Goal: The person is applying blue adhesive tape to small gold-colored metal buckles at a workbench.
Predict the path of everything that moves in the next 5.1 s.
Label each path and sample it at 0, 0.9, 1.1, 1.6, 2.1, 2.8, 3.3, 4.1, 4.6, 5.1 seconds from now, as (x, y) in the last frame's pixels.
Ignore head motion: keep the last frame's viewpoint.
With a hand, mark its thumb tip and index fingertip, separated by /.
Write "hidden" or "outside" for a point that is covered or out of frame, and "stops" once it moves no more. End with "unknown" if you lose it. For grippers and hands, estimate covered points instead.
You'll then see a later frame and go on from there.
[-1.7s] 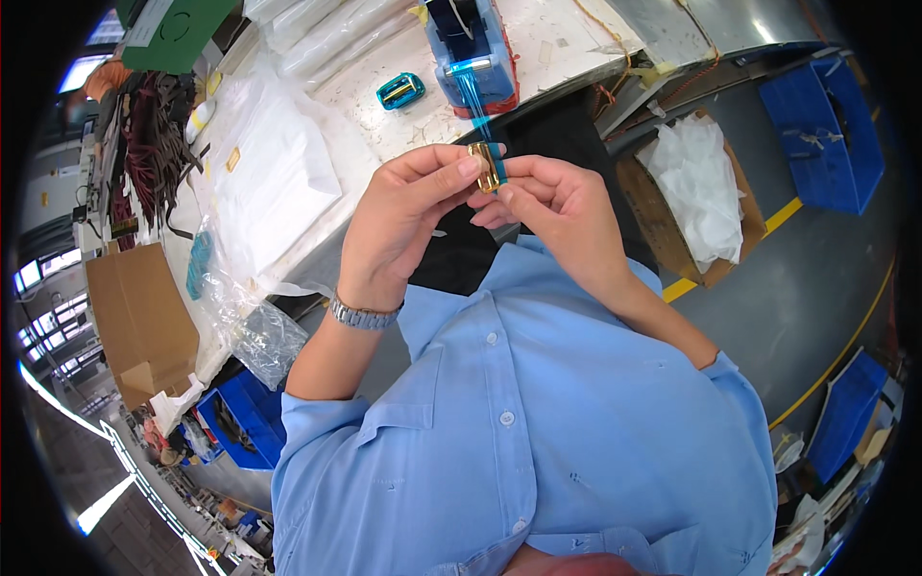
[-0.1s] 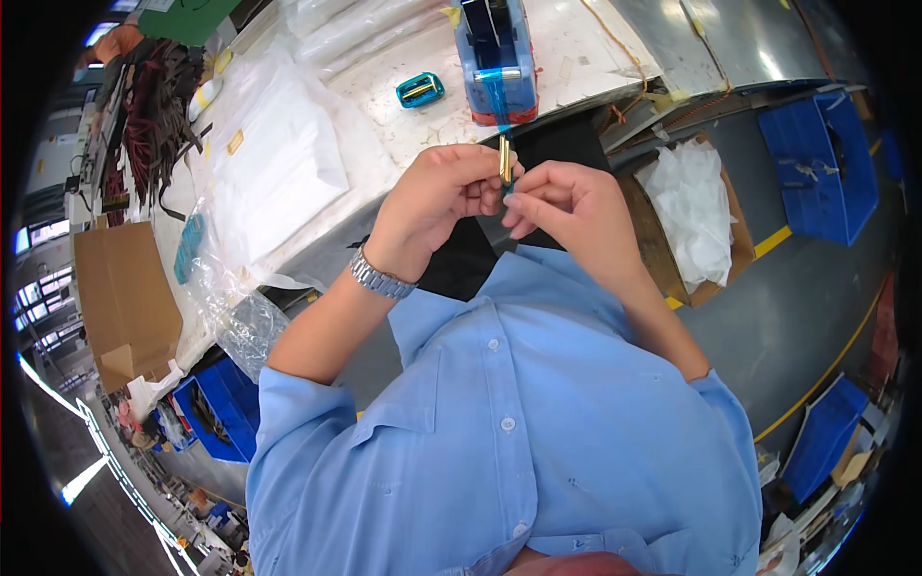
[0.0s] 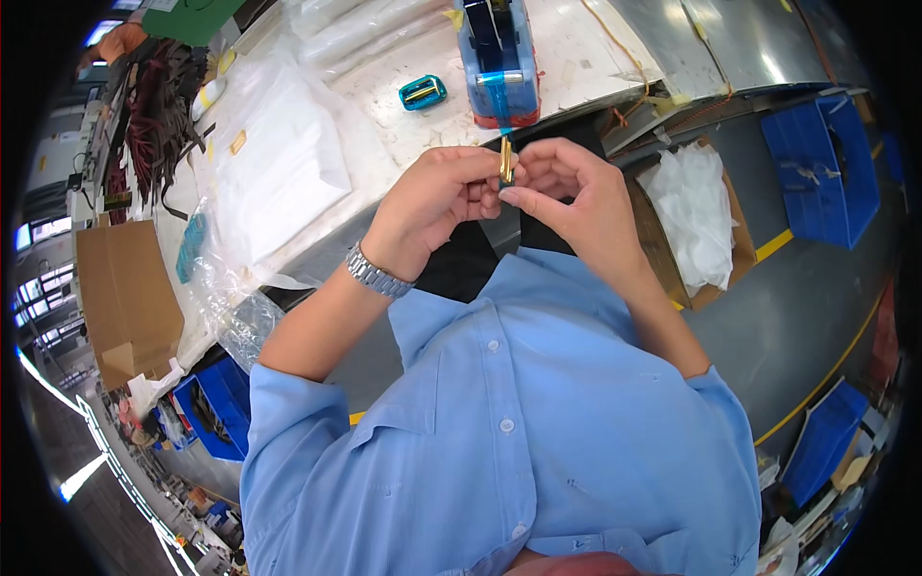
gold metal buckle: (506, 163) (505, 141) (505, 146) (506, 163) (498, 162) (499, 154) (499, 139) (506, 125) (500, 112) (511, 157)
strip of blue adhesive tape: (501, 109) (500, 105) (501, 106) (502, 112) (496, 107) (497, 100) (499, 94) (502, 92) (497, 90) hidden
left hand: (503, 158)/(515, 171) (502, 172)/(500, 153) (500, 171)/(502, 161) (509, 155)/(509, 173) (497, 165)/(501, 178) (497, 140)/(491, 167) (497, 124)/(481, 150) (499, 142)/(501, 133) (493, 125)/(501, 123) (505, 149)/(512, 163)
right hand: (512, 198)/(514, 163) (504, 163)/(500, 129) (504, 164)/(500, 135) (517, 185)/(497, 178) (513, 195)/(499, 180) (504, 182)/(509, 125) (496, 162)/(496, 118) (511, 122)/(502, 108) (519, 130)/(507, 105) (524, 157)/(516, 136)

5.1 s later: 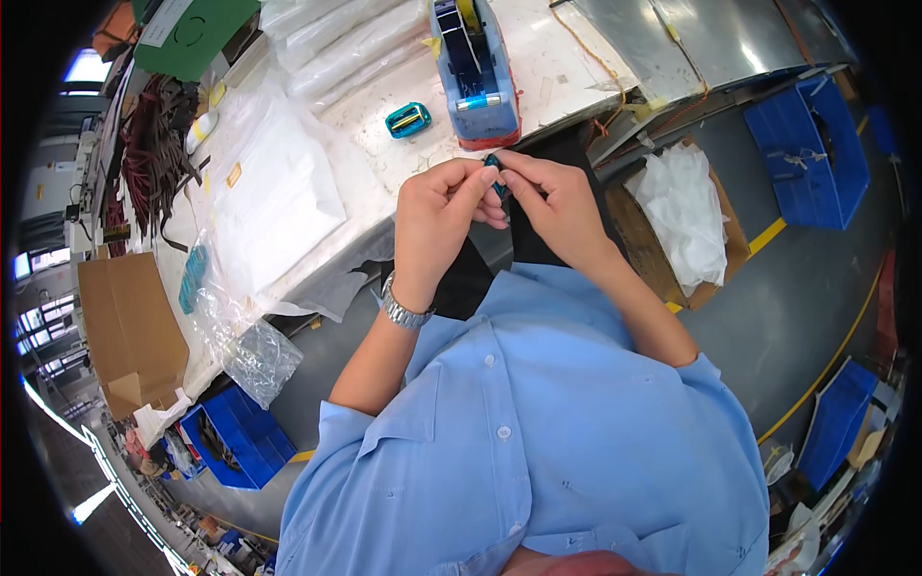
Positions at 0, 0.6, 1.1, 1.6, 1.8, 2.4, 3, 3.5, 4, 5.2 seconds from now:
gold metal buckle: (496, 176) (490, 197) (460, 221) (392, 171) stops
gold metal buckle: (233, 174) (233, 174) (233, 174) (233, 174) (233, 174) (235, 171) (304, 127) (424, 163) (438, 128) (492, 266)
strip of blue adhesive tape: hidden hidden hidden hidden hidden hidden (484, 96) (501, 170) (494, 173) (493, 183)
left hand: (489, 168)/(498, 182) (474, 198)/(484, 197) (455, 236)/(453, 197) (398, 186)/(380, 164) (382, 173)/(370, 157) (235, 171)/(234, 169) (276, 126)/(295, 117) (399, 150)/(418, 151) (424, 111)/(444, 114) (477, 263)/(483, 258)
right hand: (509, 175)/(500, 155) (500, 185)/(492, 177) (462, 205)/(459, 195) (477, 373)/(412, 351) outside/(302, 557) (596, 223)/(540, 190) (479, 82)/(495, 93) (509, 223)/(514, 233) (508, 243)/(518, 250) (515, 278)/(506, 275)

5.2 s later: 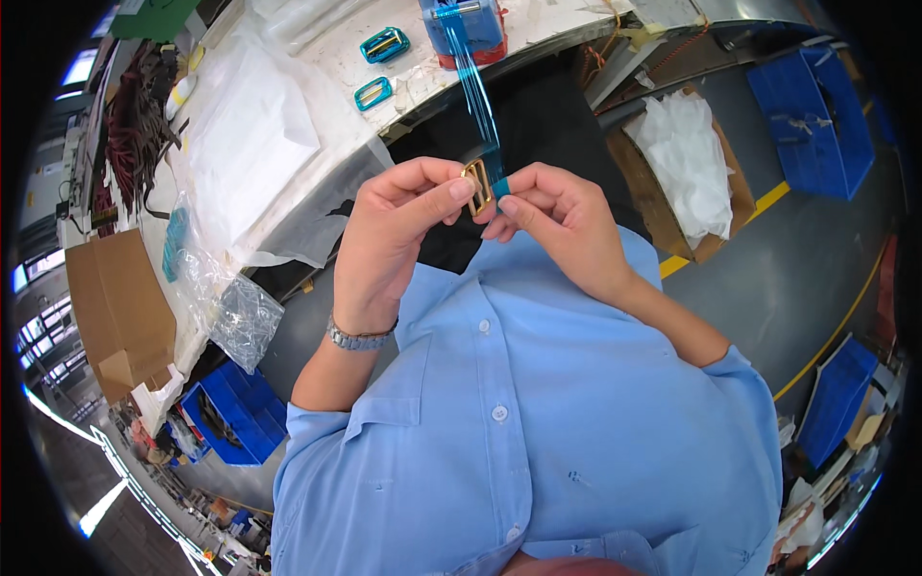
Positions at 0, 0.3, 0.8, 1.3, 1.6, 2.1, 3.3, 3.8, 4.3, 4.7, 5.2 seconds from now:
gold metal buckle: (478, 187) (486, 189) (494, 182) (493, 177) (497, 172) (498, 169) (474, 109) (465, 89) (461, 71) (462, 73) (475, 52)
strip of blue adhesive tape: (477, 101) (476, 104) (474, 100) (475, 94) (477, 87) (479, 88) (472, 72) (467, 60) (461, 50) stops
left hand: (460, 182)/(467, 179) (465, 179)/(472, 181) (473, 175)/(478, 182) (485, 174)/(488, 176) (488, 174)/(493, 177) (496, 167)/(506, 166) (481, 164)/(484, 170) (480, 140)/(479, 136) (466, 100)/(472, 115) (464, 101)/(469, 118) (462, 88)/(452, 121)
right hand: (505, 203)/(495, 202) (506, 208)/(491, 200) (507, 206)/(484, 191) (498, 208)/(484, 188) (503, 202)/(490, 182) (508, 198)/(491, 185) (485, 149)/(477, 128) (494, 129)/(478, 127) (501, 125)/(474, 123) (486, 130)/(468, 76) (472, 133)/(462, 71)

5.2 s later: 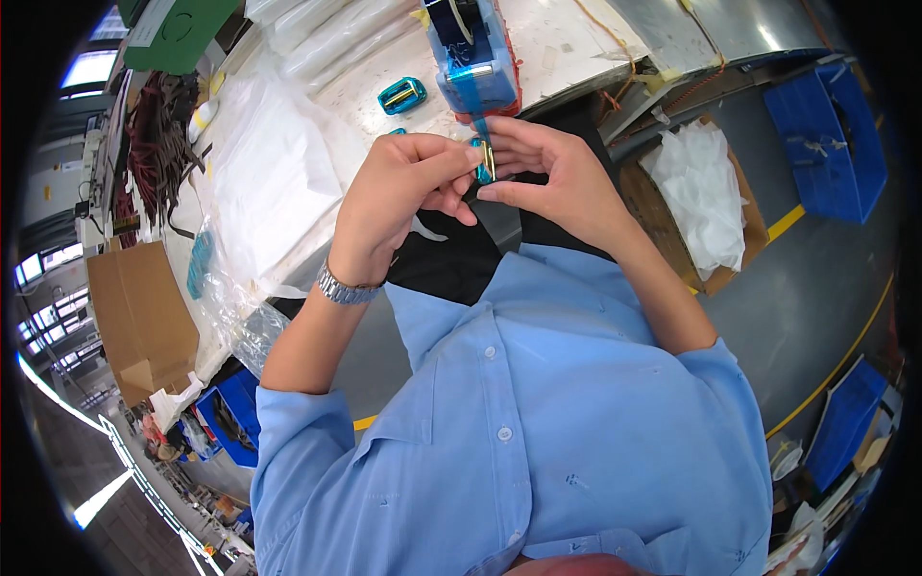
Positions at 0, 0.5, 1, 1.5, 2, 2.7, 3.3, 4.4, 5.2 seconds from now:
gold metal buckle: (484, 161) (484, 155) (483, 142) (500, 135) (492, 126) (501, 102) (486, 184) (465, 215) (396, 142)
strip of blue adhesive tape: (473, 105) (472, 103) (470, 97) (480, 98) (480, 95) (493, 82) hidden hidden hidden
left hand: (478, 149)/(468, 180) (475, 133)/(466, 161) (469, 140)/(469, 145) (488, 134)/(497, 121) (483, 134)/(504, 136) (490, 132)/(499, 119) (466, 186)/(477, 191) (452, 224)/(447, 211) (401, 157)/(390, 130)
right hand: (488, 192)/(479, 125) (484, 185)/(478, 126) (481, 167)/(470, 132) (496, 153)/(479, 140) (486, 139)/(495, 122) (490, 107)/(475, 122) (497, 183)/(476, 158) (469, 211)/(468, 208) (453, 191)/(443, 194)

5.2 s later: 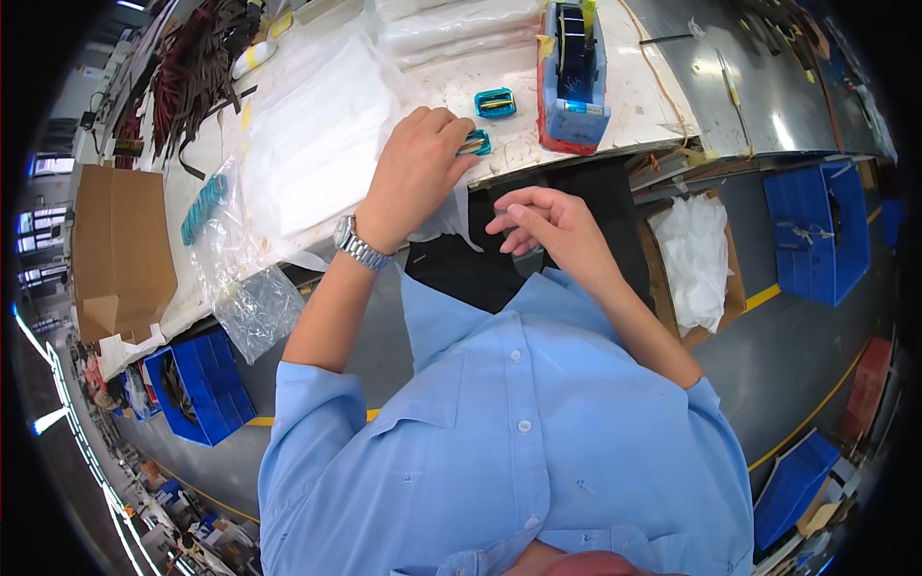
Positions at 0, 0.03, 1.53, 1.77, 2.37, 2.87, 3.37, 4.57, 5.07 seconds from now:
stack of blue-taped buckles: (496, 104) (496, 104) (510, 96) (479, 95) (421, 200) (325, 268) (350, 266) (256, 319) (223, 192)
clear plastic bag: (242, 276) (242, 276) (242, 276) (242, 276) (242, 276) (242, 276) (242, 276) (226, 295) (218, 297)
left hand: (471, 159)/(469, 130) (472, 159)/(470, 131) (503, 115)/(506, 81) (491, 115)/(492, 88) (429, 210)/(411, 169) (360, 270)/(326, 241) (376, 272)/(327, 249) (267, 306)/(263, 293) (245, 176)/(236, 183)
right hand: (515, 204)/(499, 204) (515, 207)/(499, 207) (510, 160)/(499, 140) (510, 134)/(487, 127) (432, 165)/(410, 166) (329, 248)/(313, 226) (346, 206)/(333, 227) (255, 302)/(232, 303) (232, 317)/(211, 315)

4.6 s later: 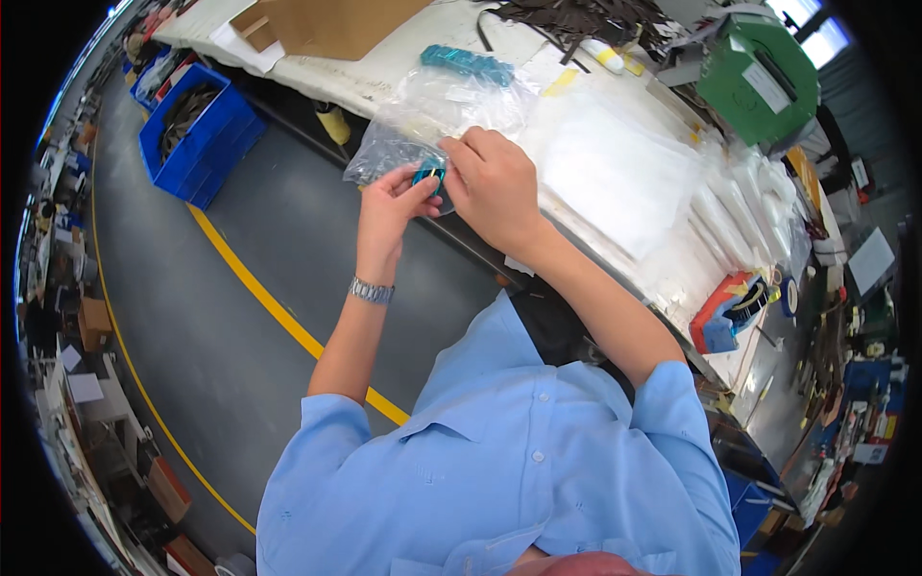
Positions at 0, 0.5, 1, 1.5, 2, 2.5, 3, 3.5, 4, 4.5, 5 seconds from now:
stack of blue-taped buckles: (429, 177) (511, 81) (521, 84) (527, 75) (527, 77) (527, 77) hidden hidden hidden hidden hidden
white wrapping sheets: (619, 173) (619, 173) (619, 173) (619, 173) (619, 173) (608, 164) (625, 241) (619, 457) (606, 448) (626, 457) (709, 486)
clear plastic bag: (432, 130) (455, 126) (470, 116) (470, 117) (477, 122) (447, 140) (498, 144) stops
left hand: (433, 179)/(432, 166) (518, 93)/(500, 84) (518, 93)/(500, 73) (523, 85)/(500, 74) (524, 93)/(506, 99) (473, 145)/(474, 141) (536, 288)/(543, 287) (646, 358)/(641, 363) (625, 388)/(630, 379) (617, 381)/(625, 375) (726, 308)/(722, 303)
right hand: (457, 170)/(446, 145) (447, 155)/(441, 127) (492, 171)/(471, 203) (472, 181)/(469, 205) (472, 192)/(466, 218) (598, 206)/(617, 174) (630, 315)/(625, 297) (592, 466)/(601, 465) (574, 451)/(571, 451) (596, 469)/(611, 470) (750, 406)/(762, 392)

